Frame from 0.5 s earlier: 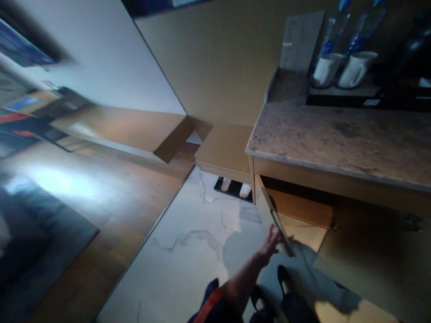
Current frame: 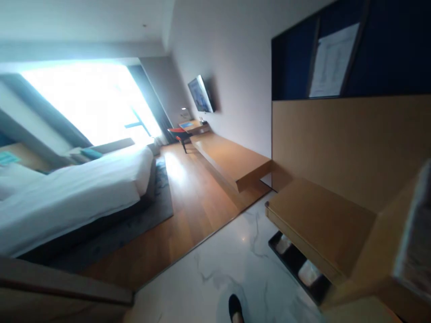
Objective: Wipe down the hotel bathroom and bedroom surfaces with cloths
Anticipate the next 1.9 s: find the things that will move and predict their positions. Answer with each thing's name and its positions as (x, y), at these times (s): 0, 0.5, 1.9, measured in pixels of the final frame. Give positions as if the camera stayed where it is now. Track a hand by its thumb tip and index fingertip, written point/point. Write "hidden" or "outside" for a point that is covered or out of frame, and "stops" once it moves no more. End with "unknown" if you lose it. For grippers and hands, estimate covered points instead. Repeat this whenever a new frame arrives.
dark brown cleaning cloth: hidden (228, 204) (219, 154)

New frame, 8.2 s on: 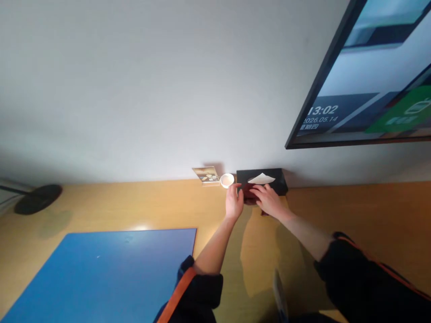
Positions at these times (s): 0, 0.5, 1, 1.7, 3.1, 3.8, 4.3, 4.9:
dark brown cleaning cloth: (253, 195) (291, 177) (274, 191) hidden (248, 249) (225, 254) (229, 259) (240, 259)
black tissue box: (263, 183) (261, 182) (272, 229) (264, 198) (265, 183) stops
small white ashtray: (227, 180) (227, 180) (227, 180) (227, 180) (206, 239) (219, 265) (218, 243) (221, 193)
left hand: (239, 191)/(241, 186) (256, 196)/(255, 184) (270, 233)/(264, 220) (265, 210)/(257, 194) (195, 233)/(201, 231) (214, 249)/(228, 259) (212, 232)/(220, 239) (201, 200)/(211, 204)
right hand: (262, 198)/(254, 189) (298, 176)/(291, 170) (282, 191)/(269, 187) unknown

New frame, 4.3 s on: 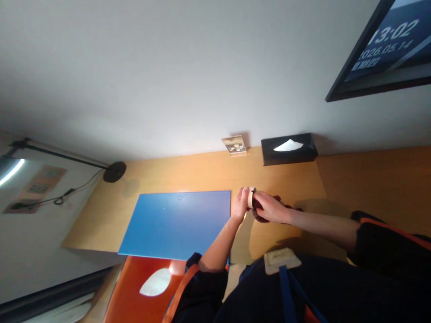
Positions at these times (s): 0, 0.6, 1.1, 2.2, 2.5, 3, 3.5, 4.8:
dark brown cleaning cloth: (261, 210) (271, 210) (266, 206) (254, 196) (259, 283) (193, 207) (155, 259) (214, 191)
small white ashtray: (251, 198) (247, 160) (257, 154) stops
left hand: (246, 188)/(253, 195) (231, 165)/(240, 169) (226, 149)/(226, 150) (204, 183)/(204, 178) (181, 266)/(182, 262) (167, 262)/(162, 254) (151, 250)/(157, 245) (161, 241)/(156, 231)
right hand: (256, 205)/(249, 201) (248, 166)/(249, 167) (268, 224)/(255, 223) (249, 213)/(244, 201) (257, 299)/(249, 287) (177, 211)/(180, 197) (147, 261)/(148, 247) (209, 200)/(207, 191)

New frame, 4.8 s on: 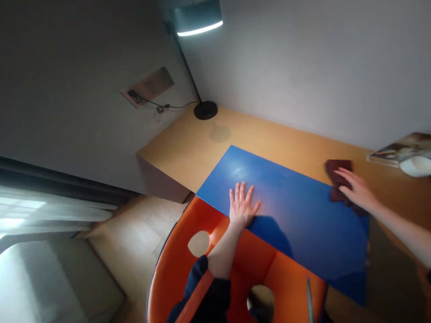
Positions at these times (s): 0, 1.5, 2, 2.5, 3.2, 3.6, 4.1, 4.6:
dark brown cleaning cloth: (342, 181) hidden (234, 252) (202, 164) (160, 146) (188, 107) (224, 114) (149, 166)

